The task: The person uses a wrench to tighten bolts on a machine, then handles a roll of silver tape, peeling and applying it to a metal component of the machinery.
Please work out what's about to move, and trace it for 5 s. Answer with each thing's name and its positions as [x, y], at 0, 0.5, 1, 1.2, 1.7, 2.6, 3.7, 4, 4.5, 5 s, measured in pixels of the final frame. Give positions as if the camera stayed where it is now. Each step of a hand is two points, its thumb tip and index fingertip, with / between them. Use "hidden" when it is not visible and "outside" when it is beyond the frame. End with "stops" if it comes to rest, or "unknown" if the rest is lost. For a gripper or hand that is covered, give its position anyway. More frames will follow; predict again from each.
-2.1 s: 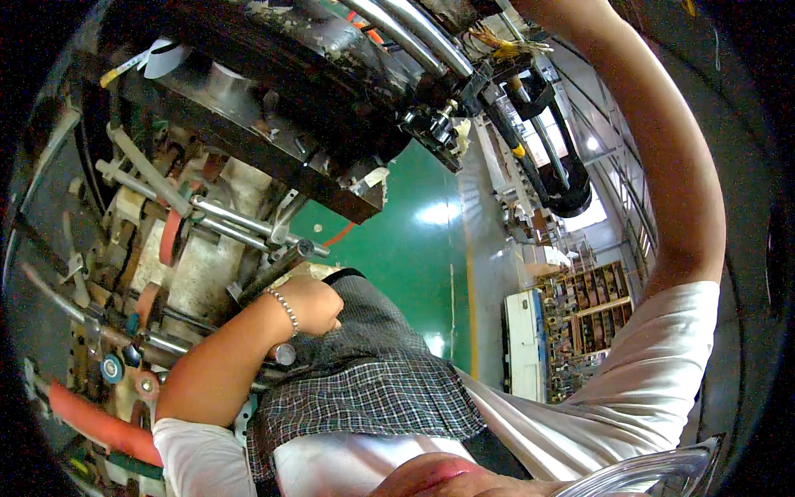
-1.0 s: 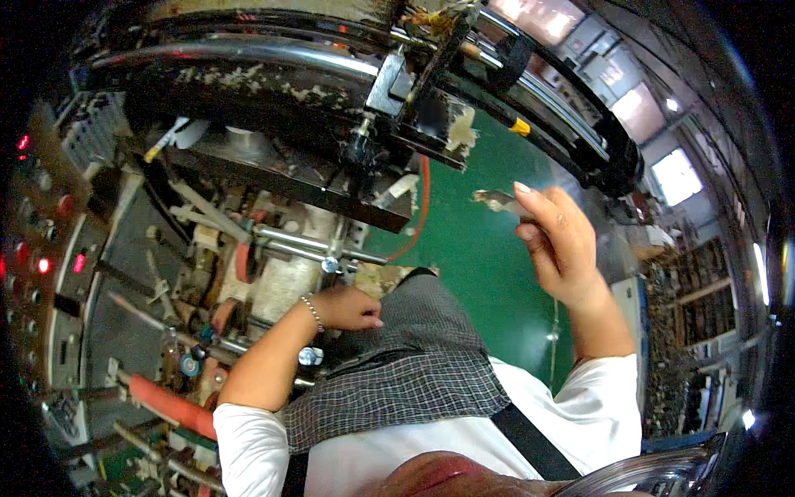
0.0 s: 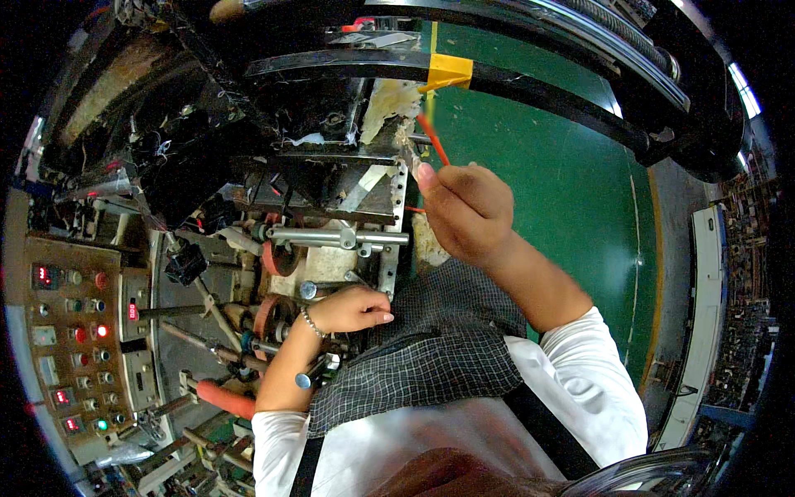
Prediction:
small steel scraper blade with tape-wrapped handle: [411, 154] [444, 108] hidden hidden hidden [348, 269] hidden hidden hidden hidden
left hand: [390, 321]/[380, 317] [387, 318]/[380, 316] [389, 321]/[382, 317] [386, 318]/[380, 315] [389, 321]/[381, 318] [324, 287]/[318, 239] [365, 278]/[357, 262] [370, 292]/[360, 273] stops
right hand: [428, 190]/[418, 183] [446, 108]/[443, 112] [409, 119]/[408, 129] [427, 106]/[418, 108] [418, 123]/[415, 107] [364, 293]/[364, 233] unknown

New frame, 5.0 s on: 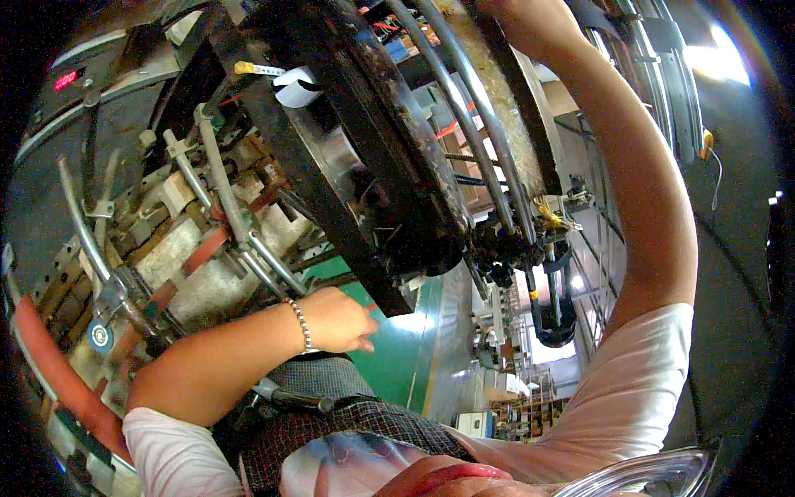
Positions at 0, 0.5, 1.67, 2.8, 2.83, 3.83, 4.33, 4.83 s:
right hand: [507, 22]/[503, 18] [528, 55]/[523, 50] [517, 44]/[502, 33] [522, 41]/[518, 36] [516, 39]/[514, 34] [518, 27]/[511, 21] [528, 65]/[525, 59] [530, 52]/[520, 43]

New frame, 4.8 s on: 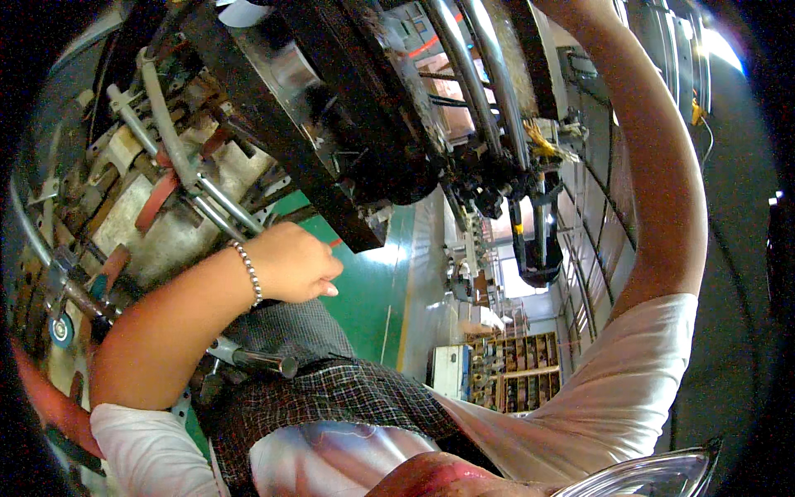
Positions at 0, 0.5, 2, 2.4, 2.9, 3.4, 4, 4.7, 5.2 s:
small steel scraper blade with tape-wrapped handle: hidden hidden hidden hidden hidden hidden hidden [452, 246] [445, 219]
left hand: [331, 295]/[315, 279] [330, 292]/[313, 275] [328, 292]/[312, 278] [324, 289]/[308, 275] [323, 288]/[308, 272] [323, 287]/[306, 271] [318, 288]/[305, 273] [298, 270]/[279, 276] [295, 263]/[281, 271]
right hand: outside outside [559, 63]/[546, 43] [570, 113]/[556, 93] [567, 117]/[555, 94] [569, 121]/[556, 100] [600, 172]/[597, 159] [446, 258]/[455, 247] [434, 235]/[450, 228]

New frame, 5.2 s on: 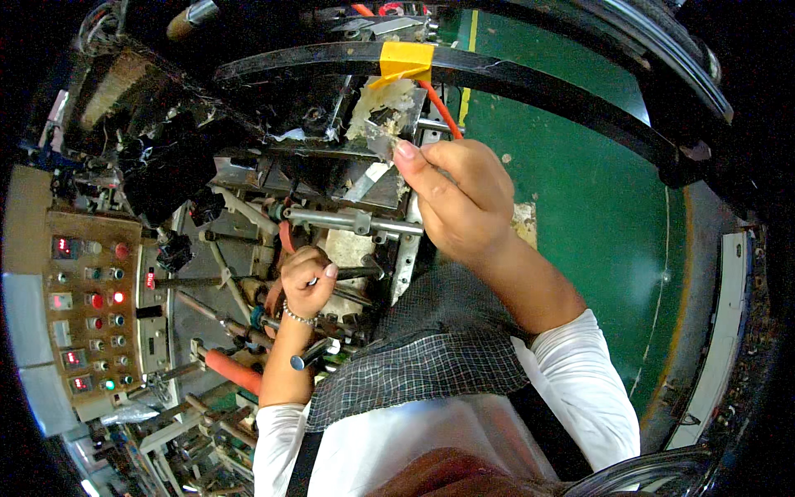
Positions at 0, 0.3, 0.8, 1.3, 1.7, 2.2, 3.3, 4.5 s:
small steel scraper blade with tape-wrapped handle: [386, 144] [393, 160] [435, 179] [430, 144] [416, 135] [514, 242] [424, 316] [405, 355]
left hand: [334, 263]/[322, 276] [329, 274]/[328, 260] [332, 265]/[321, 281] [334, 265]/[320, 281] [333, 261]/[320, 279] [316, 268]/[305, 259] [297, 308]/[282, 304] [282, 306]/[266, 303]
right hand: [402, 174]/[393, 156] [402, 185]/[395, 168] [437, 186]/[434, 174] [429, 141]/[432, 147] [415, 135]/[422, 141] [525, 195]/[456, 210] [422, 240]/[303, 292] [410, 291]/[305, 294]

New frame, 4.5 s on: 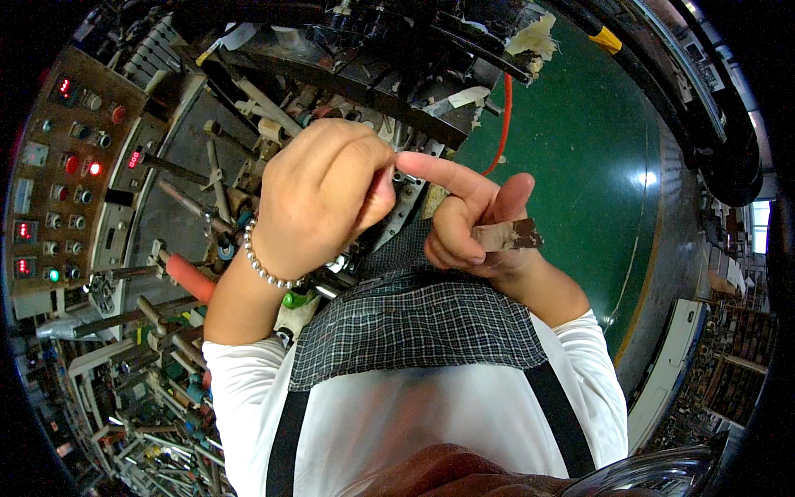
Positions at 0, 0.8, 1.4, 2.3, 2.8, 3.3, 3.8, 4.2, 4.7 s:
small steel scraper blade with tape-wrapped handle: [504, 236] [496, 243] [436, 159] [506, 140] [432, 155] [424, 163] [421, 164] [410, 171] [442, 161]
left hand: [375, 163]/[375, 145] [385, 172]/[391, 150] [377, 165]/[365, 154] [314, 136]/[320, 152] [362, 148]/[371, 144] [372, 168]/[366, 171] [365, 174]/[359, 180] [393, 172]/[398, 153] [206, 113]/[243, 131]
right hand: [536, 173]/[399, 161] [533, 182]/[398, 162] [455, 164]/[413, 159] [491, 164]/[477, 159] [445, 170]/[425, 176] [436, 179]/[421, 184] [432, 180]/[418, 184] [416, 191]/[414, 193] [444, 180]/[438, 184]

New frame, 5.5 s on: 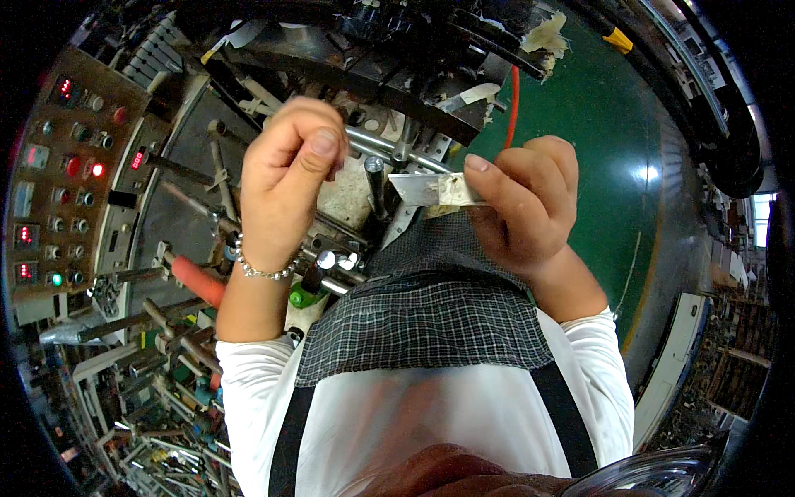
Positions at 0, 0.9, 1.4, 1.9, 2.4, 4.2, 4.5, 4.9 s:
small steel scraper blade with tape-wrapped handle: [436, 189] [424, 199] [446, 217] hidden hidden hidden hidden hidden
left hand: [340, 145]/[337, 154] [416, 207]/[397, 188] [381, 147]/[367, 147] [386, 175]/[379, 166] [378, 171]/[364, 168] [368, 158]/[356, 160] stops
right hand: [464, 189]/[465, 167] [437, 206]/[427, 187] [468, 214]/[457, 198] unknown

